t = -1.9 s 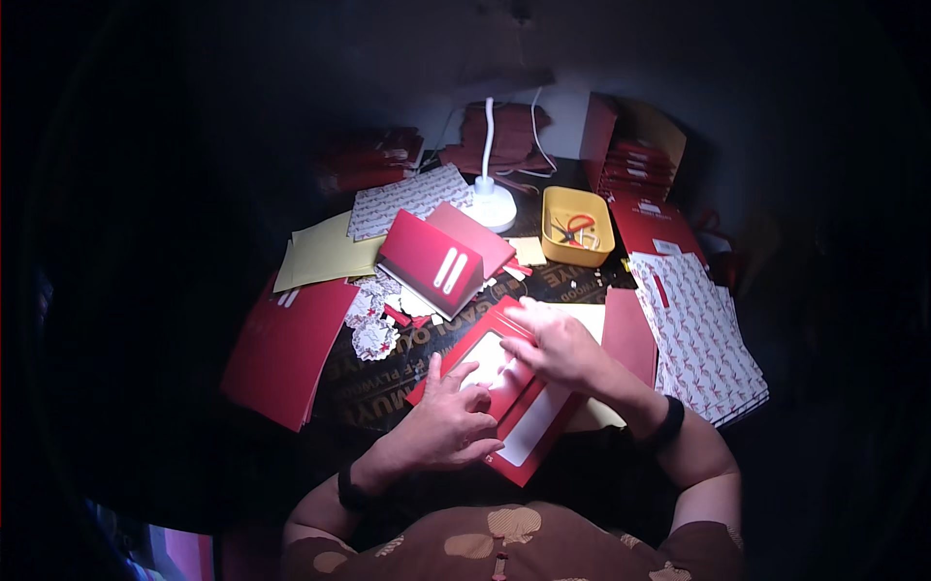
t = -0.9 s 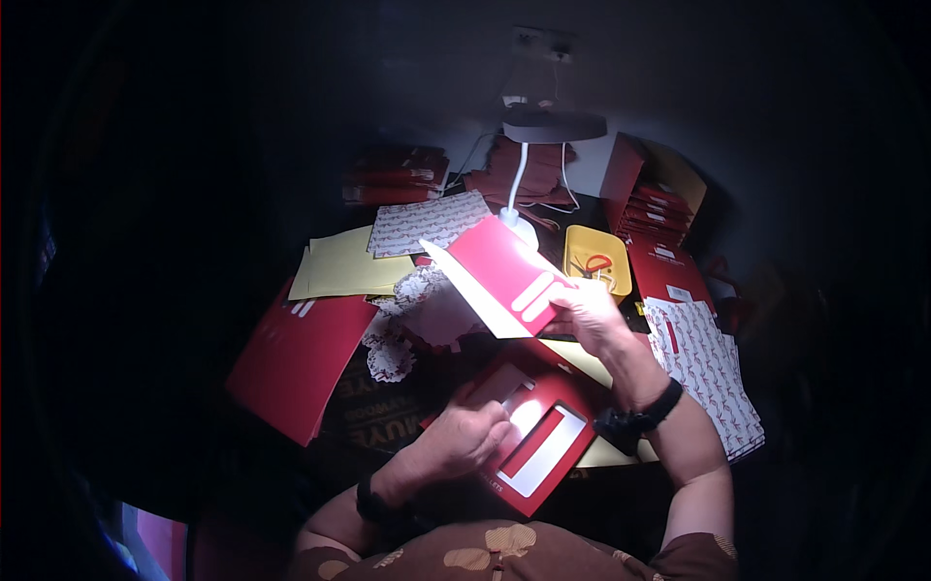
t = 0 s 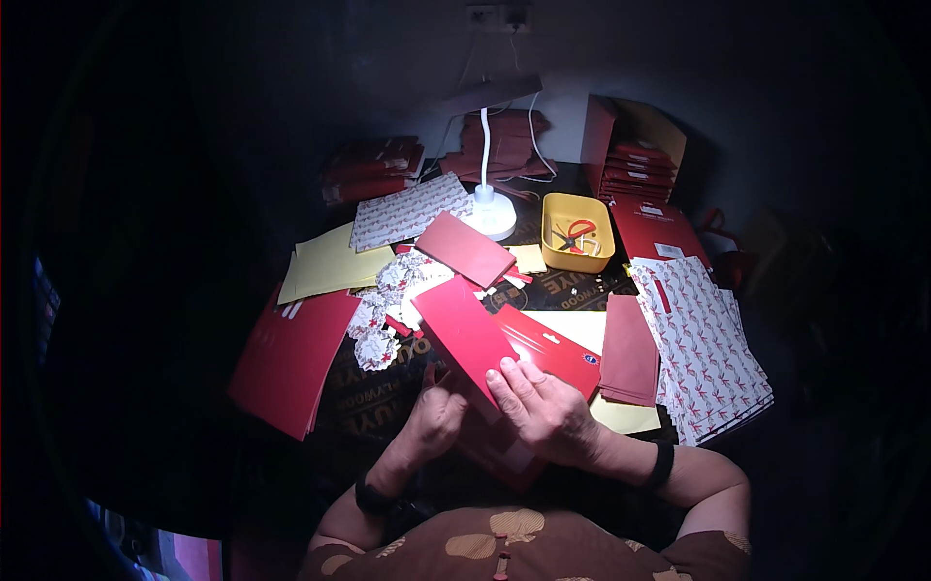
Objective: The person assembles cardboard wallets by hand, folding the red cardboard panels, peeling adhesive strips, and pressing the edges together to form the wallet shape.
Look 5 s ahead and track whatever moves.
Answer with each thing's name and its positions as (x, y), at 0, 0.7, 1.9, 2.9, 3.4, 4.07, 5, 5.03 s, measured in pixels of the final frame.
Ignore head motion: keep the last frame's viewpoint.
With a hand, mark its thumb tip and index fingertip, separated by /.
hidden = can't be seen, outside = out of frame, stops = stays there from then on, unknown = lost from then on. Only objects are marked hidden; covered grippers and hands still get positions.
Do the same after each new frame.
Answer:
red cardboard wallet box with two windows: (521, 385) (513, 386) (498, 393) (509, 420) (514, 377) (514, 377) (513, 400) (515, 400)
glossy red folded card: (468, 341) (471, 354) (454, 250) (480, 326) (499, 378) (522, 385) (579, 322) (585, 307)
dull red envelopes: (465, 248) (465, 248) (448, 273) (472, 358) (495, 344) (518, 359) hidden hidden
left hand: (466, 386)/(483, 372) (464, 389)/(487, 383) (478, 415)/(489, 411) (472, 393)/(478, 376) (493, 412)/(499, 363) (499, 421)/(505, 365) (492, 433)/(501, 397) (492, 433)/(501, 401)
right hand: (513, 402)/(499, 369) (504, 396)/(490, 368) (492, 264)/(498, 269) (537, 360)/(527, 343) (525, 403)/(520, 366) (524, 402)/(525, 367) (591, 306)/(588, 291) (605, 291)/(593, 273)

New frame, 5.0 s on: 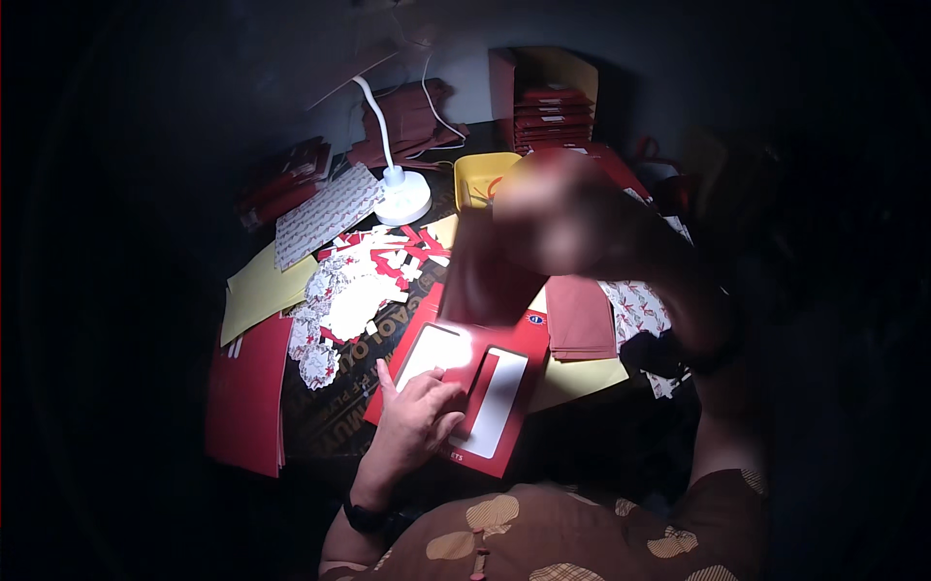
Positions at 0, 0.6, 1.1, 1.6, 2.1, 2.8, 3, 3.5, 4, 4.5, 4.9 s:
red cardboard wallet box with two windows: (465, 381) (464, 372) (445, 377) (427, 380) (432, 370) (441, 393) (445, 407) (453, 432) stops
glossy red folded card: (490, 276) (509, 241) (548, 248) (523, 348) (499, 385) (587, 312) (588, 330) (592, 391) (598, 405) (597, 405) (589, 406)
left hand: (455, 418)/(454, 384) (460, 418)/(462, 398) (429, 411)/(436, 396) (434, 400)/(412, 368) (426, 405)/(415, 385) (423, 405)/(423, 375) (418, 422)/(430, 393) (426, 445)/(446, 415) (432, 450)/(447, 423) (450, 432)/(446, 425) (452, 435)/(444, 427)
right hand: (520, 249)/(503, 232) (521, 225)/(510, 213) (590, 223)/(581, 213) (570, 340)/(561, 316) (538, 389)/(525, 364) (628, 327)/(623, 301) (632, 340)/(625, 315) (630, 388)/(623, 369) (634, 406)/(628, 388) (631, 408)/(625, 389) (618, 418)/(614, 397)

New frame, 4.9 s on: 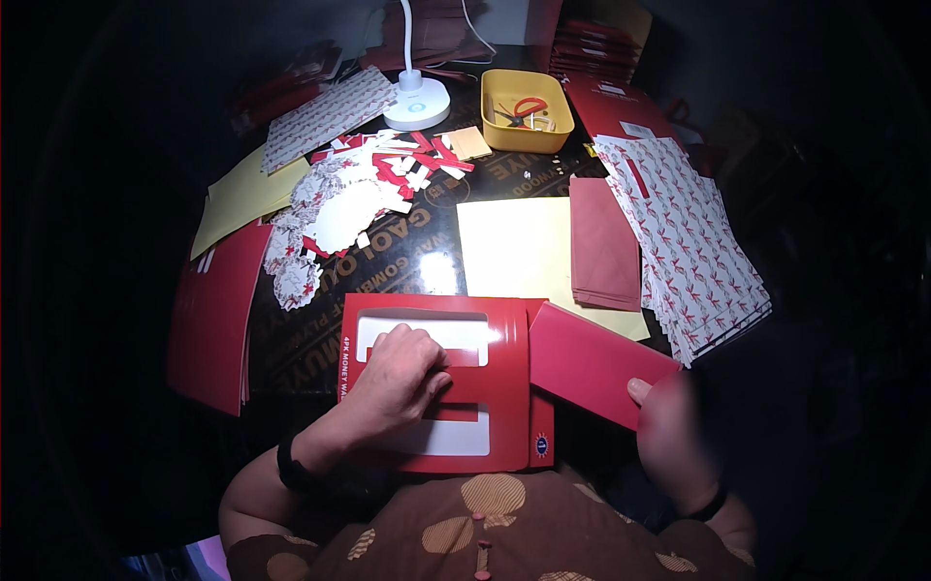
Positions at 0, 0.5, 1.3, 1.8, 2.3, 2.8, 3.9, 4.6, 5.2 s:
glossy red folded card: (601, 365) (591, 375) (570, 386) (573, 376) (569, 374) (587, 374) (580, 390) (584, 383) (579, 381)
left hand: (444, 379)/(437, 370) (452, 384)/(439, 375) (456, 391)/(443, 382) (455, 391)/(444, 378) (455, 390)/(443, 379) (461, 395)/(448, 382) stops
right hand: (631, 384)/(629, 359) (617, 395)/(617, 370) (594, 399)/(587, 374) (598, 382)/(591, 361) (593, 381)/(587, 361) (613, 393)/(607, 370) (601, 410)/(597, 386) (612, 398)/(609, 373) (604, 391)/(599, 366)

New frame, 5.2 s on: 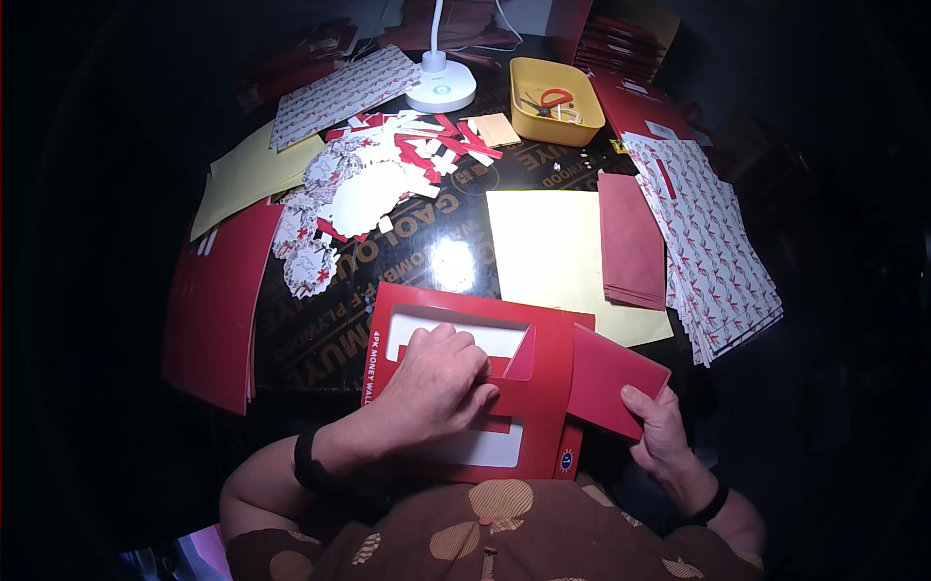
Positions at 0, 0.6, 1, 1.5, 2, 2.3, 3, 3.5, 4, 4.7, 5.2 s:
red cardboard wallet box with two windows: (474, 392) (475, 393) (475, 392) (480, 396) (480, 397) (485, 394) (486, 393) (484, 399) (488, 396) (496, 392) (511, 397)
glossy red folded card: (601, 378) (590, 371) (592, 374) (597, 384) (596, 386) (597, 385) (598, 389) (618, 384) (639, 389) (548, 369) (543, 375)
left hand: (489, 393)/(477, 380) (474, 373)/(479, 344) (467, 373)/(465, 366) (470, 378)/(468, 373) (467, 384)/(463, 371) (424, 382)/(399, 307) (427, 383)/(398, 290) (414, 393)/(388, 298) (414, 425)/(396, 330) (425, 409)/(414, 318) (444, 415)/(434, 328)
right hand: (626, 389)/(620, 363) (607, 372)/(599, 350) (607, 376)/(601, 354) (611, 386)/(607, 363) (609, 390)/(604, 369) (611, 388)/(608, 366) (614, 394)/(612, 370) (628, 388)/(624, 364) (640, 395)/(636, 370) (624, 374)/(617, 345) (619, 375)/(605, 348)

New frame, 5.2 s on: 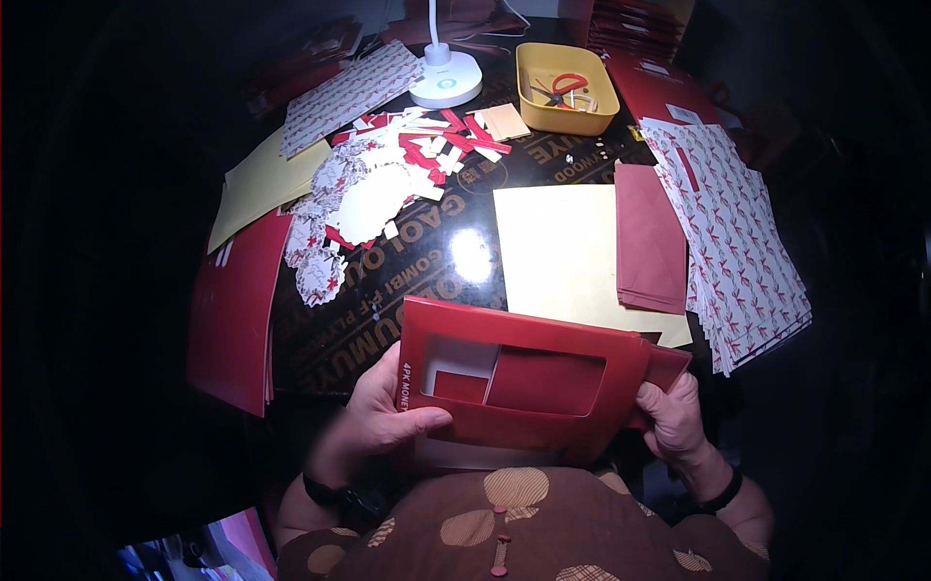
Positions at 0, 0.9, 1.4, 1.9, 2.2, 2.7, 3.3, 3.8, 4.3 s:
red cardboard wallet box with two windows: (516, 404) (528, 405) (533, 401) (529, 403) (503, 392) (496, 383) (394, 252) (484, 248) (507, 296)
glossy red folded card: (553, 381) (531, 383) (529, 381) (524, 376) (493, 350) (482, 343) (331, 222) (426, 248) (456, 317)
left hand: (448, 420)/(441, 333) (452, 390)/(456, 346) (448, 377)/(456, 340) (429, 373)/(453, 337) (399, 348)/(426, 314) (389, 354)/(416, 316) (296, 320)/(301, 301) (375, 352)/(411, 307) (428, 318)/(427, 308)
right hand: (630, 384)/(619, 353) (633, 402)/(616, 411) (626, 409)/(611, 422) (606, 397)/(597, 404) (621, 362)/(591, 375) (578, 363)/(573, 372) (653, 268)/(616, 279) (578, 246)/(549, 242) (603, 302)/(602, 260)

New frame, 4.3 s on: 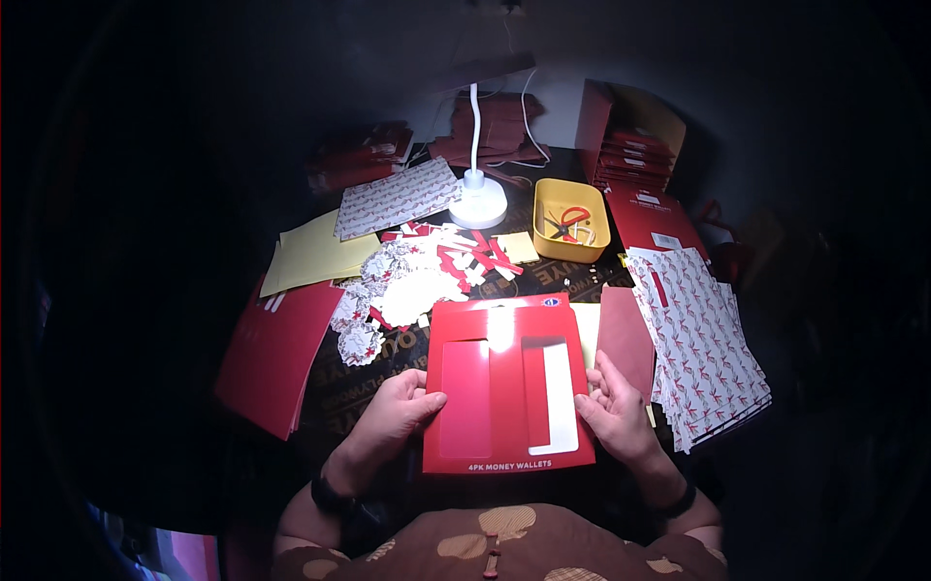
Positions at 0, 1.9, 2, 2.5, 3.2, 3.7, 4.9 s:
glossy red folded card: (464, 395) (469, 378) (469, 378) (463, 365) (459, 372) stops
left hand: (442, 392)/(441, 386) (493, 473)/(506, 406) (491, 473)/(507, 407) (493, 464)/(502, 395) (492, 453)/(502, 399) (487, 450)/(496, 411) (484, 442)/(499, 410)
right hand: (580, 391)/(583, 361) (513, 478)/(514, 420) (514, 478)/(515, 418) (519, 398)/(517, 371) (513, 401)/(501, 364) (487, 403)/(489, 365) (500, 385)/(494, 356)

